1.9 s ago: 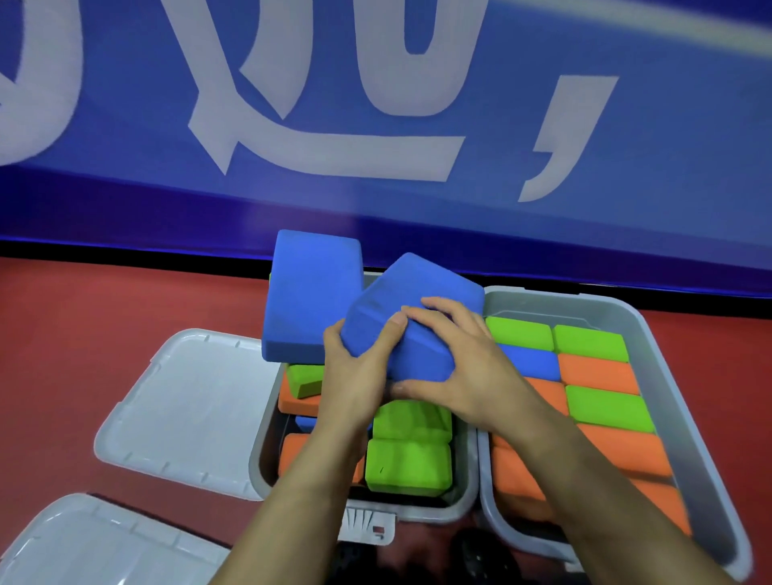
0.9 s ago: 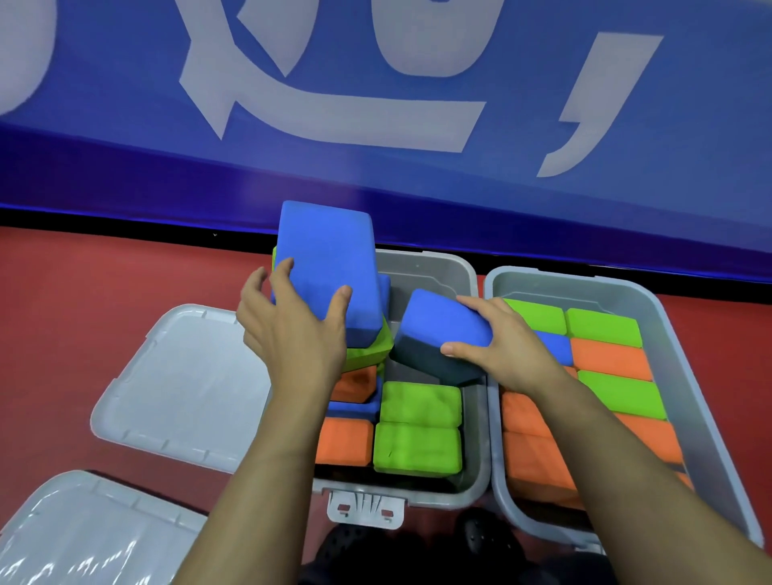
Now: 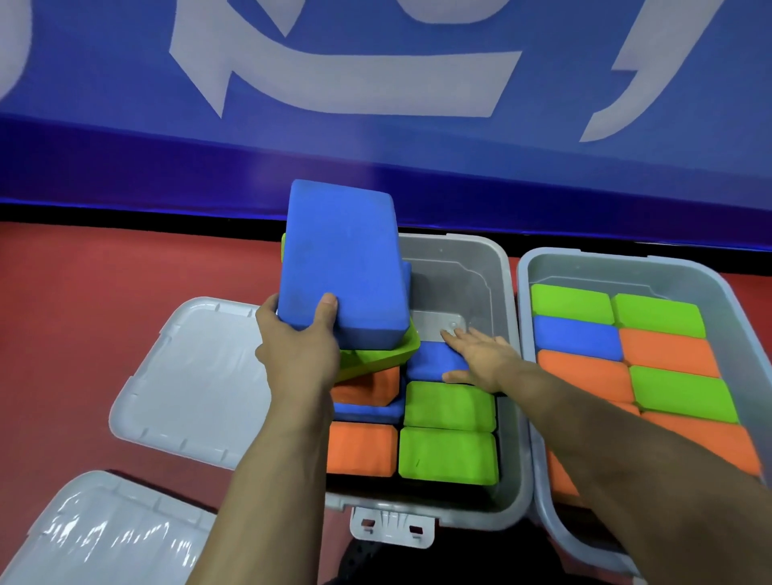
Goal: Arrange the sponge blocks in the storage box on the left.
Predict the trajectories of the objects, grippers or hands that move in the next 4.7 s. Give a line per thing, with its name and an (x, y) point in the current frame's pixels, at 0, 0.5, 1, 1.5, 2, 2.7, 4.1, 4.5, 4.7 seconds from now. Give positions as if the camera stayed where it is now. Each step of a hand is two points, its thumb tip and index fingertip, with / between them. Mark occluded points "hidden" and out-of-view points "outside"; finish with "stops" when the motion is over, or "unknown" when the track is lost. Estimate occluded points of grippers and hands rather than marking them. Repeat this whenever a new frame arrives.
blue sponge block: (344, 263) (406, 226) (502, 227) (475, 271) (468, 290) (438, 317) (447, 318) stops
green sponge block: (376, 357) (376, 357) (351, 293) (348, 298) (356, 288) (344, 237) (425, 214) (454, 219) (447, 239)
orange sponge block: (365, 386) (365, 386) (365, 386) (365, 386) (365, 386) (365, 386) (365, 386) (365, 386) (330, 316)
left hand: (334, 290)/(298, 286) (399, 279)/(373, 273) (357, 295)/(290, 305) (350, 341)/(309, 372) (362, 308)/(346, 331) (357, 273)/(350, 277) (447, 268)/(446, 272) (390, 262)/(369, 273) (398, 264)/(360, 252)
right hand: (442, 373)/(444, 327) (455, 301)/(468, 259) (505, 248)/(565, 229) (475, 282)/(523, 235) (469, 300)/(506, 243) (429, 326)/(427, 279) (462, 232)/(484, 231) (459, 240)/(515, 184) (449, 254)/(463, 184)

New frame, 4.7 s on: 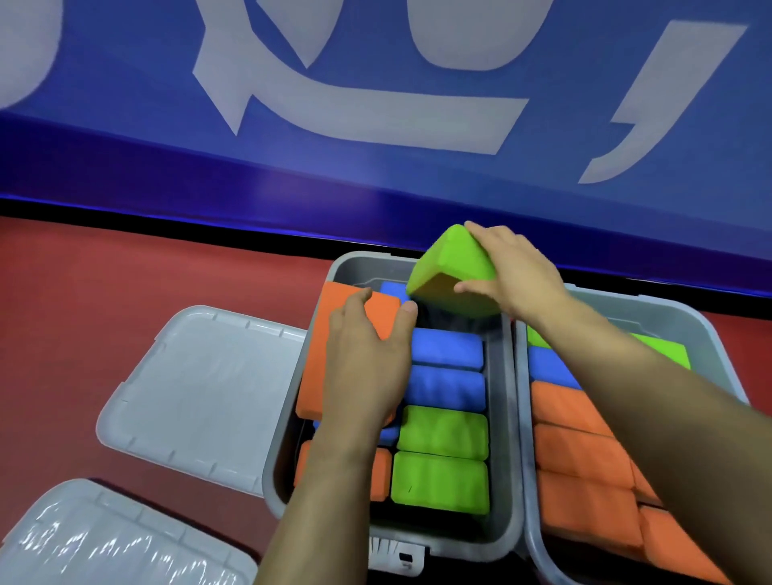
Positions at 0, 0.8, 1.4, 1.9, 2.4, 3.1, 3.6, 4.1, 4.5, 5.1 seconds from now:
green sponge block: (454, 275) (424, 311) (393, 308) stops
orange sponge block: (338, 344) (351, 338) (342, 338) (342, 347) (395, 434) (382, 417) stops
blue sponge block: (393, 292) (393, 292) (393, 292) (393, 292) (393, 292) (387, 309) (365, 305) (371, 303) (357, 322) (357, 333)
left hand: (408, 300)/(370, 283) (376, 345)/(340, 305) (363, 338)/(323, 306) (360, 335)/(317, 306) (356, 333)/(314, 306) (345, 321)/(305, 299) stops
right hand: (453, 287)/(469, 221) (425, 320)/(430, 292) (400, 306)/(406, 321) (351, 359)/(387, 335) (399, 410)/(388, 381) (361, 311)/(402, 298) (355, 323)/(383, 298) (374, 309)/(382, 275) (366, 332)/(353, 291) (363, 341)/(360, 313)

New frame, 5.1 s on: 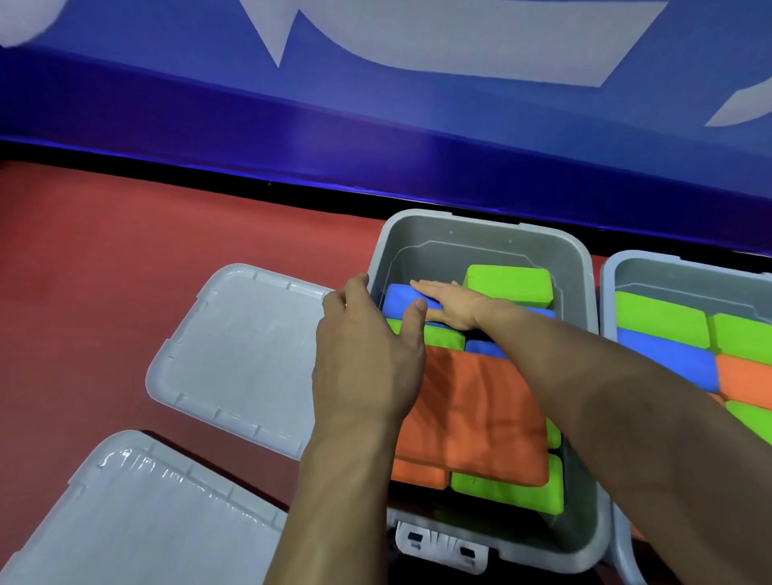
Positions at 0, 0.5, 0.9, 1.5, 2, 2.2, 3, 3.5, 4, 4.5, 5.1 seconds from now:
orange sponge block: (464, 416) (460, 422) (468, 427) (444, 308) (441, 222) (438, 215) (424, 248) (435, 242) (454, 257) (440, 271) (441, 271)
blue sponge block: (413, 303) (432, 308) stops
left hand: (418, 295)/(366, 268) (406, 292)/(353, 268) (393, 295)/(333, 274) (455, 326)/(372, 250) (410, 281)/(343, 229) (410, 281)/(349, 240) (415, 289)/(359, 257) (423, 237)/(391, 228) (451, 240)/(438, 218) (441, 271)/(432, 244) (455, 276)/(441, 243)
right hand: (419, 313)/(415, 280) (401, 382)/(392, 348) (436, 383)/(419, 310) (460, 316)/(428, 196) (452, 240)/(447, 161) (441, 229)/(443, 159) (421, 259)/(414, 209) (455, 229)/(463, 216) (449, 242)/(454, 231) (444, 267)/(449, 248) (489, 280)/(500, 270)

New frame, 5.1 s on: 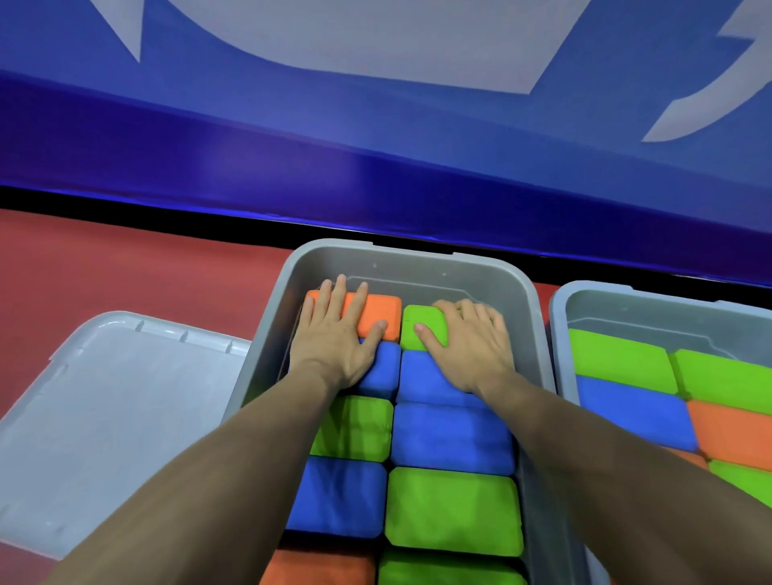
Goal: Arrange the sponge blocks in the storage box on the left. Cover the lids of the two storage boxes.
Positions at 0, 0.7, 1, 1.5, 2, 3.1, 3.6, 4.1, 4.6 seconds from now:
white plastic box lid: (121, 422) (121, 422) (121, 422) (121, 422) (141, 450) hidden hidden outside outside
left hand: (379, 320)/(362, 279) (382, 326)/(377, 288) (314, 297)/(302, 260) (145, 518)/(130, 549) (112, 533)/(158, 559) unknown
right hand: (421, 323)/(436, 308) (426, 316)/(435, 288) (356, 352)/(361, 312) (167, 480)/(184, 420) (163, 481)/(177, 424) unknown

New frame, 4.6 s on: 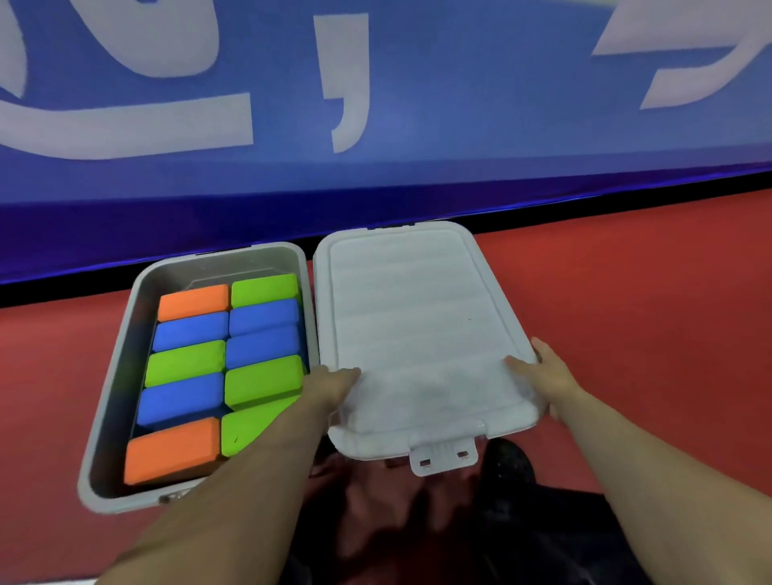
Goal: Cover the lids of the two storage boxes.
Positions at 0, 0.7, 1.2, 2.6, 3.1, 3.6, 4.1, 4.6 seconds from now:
white plastic box lid: (420, 335) (416, 335) (418, 337) (420, 332) (421, 333) (421, 334) (414, 321) (414, 321)
left hand: (361, 370)/(336, 377) (363, 423)/(335, 363) (371, 427)/(347, 372) (391, 433)/(366, 371) (391, 432)/(366, 371) (392, 412)/(364, 363) (364, 282)/(342, 258) (361, 268)/(340, 249)
right hand: (506, 361)/(521, 344) (491, 402)/(520, 357) (503, 401)/(525, 354) (456, 461)/(461, 415) (452, 437)/(465, 420) (447, 417)/(458, 400) (385, 258)/(393, 239) (357, 236)/(376, 237)

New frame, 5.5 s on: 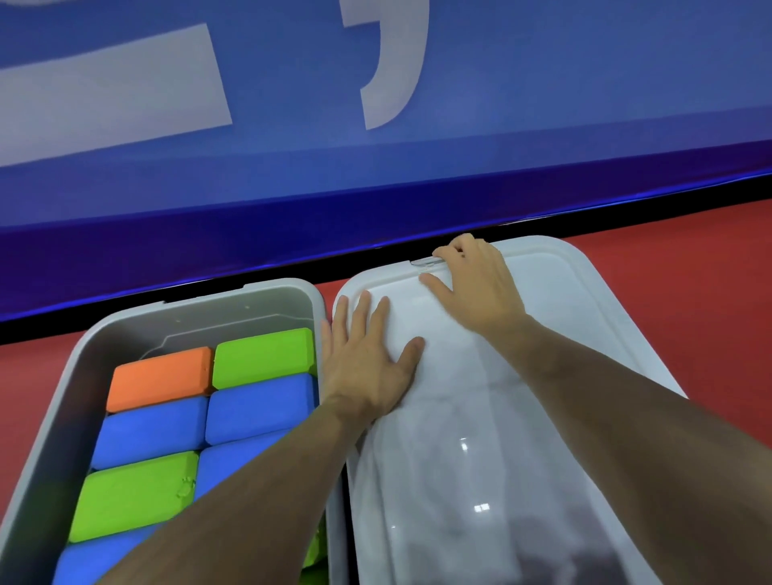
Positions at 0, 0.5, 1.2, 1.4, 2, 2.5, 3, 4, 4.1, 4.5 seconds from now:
left hand: (418, 335)/(384, 295) (173, 459)/(159, 412) outside outside outside outside unknown
right hand: (428, 273)/(441, 254) (310, 447)/(330, 391) outside outside outside outside unknown

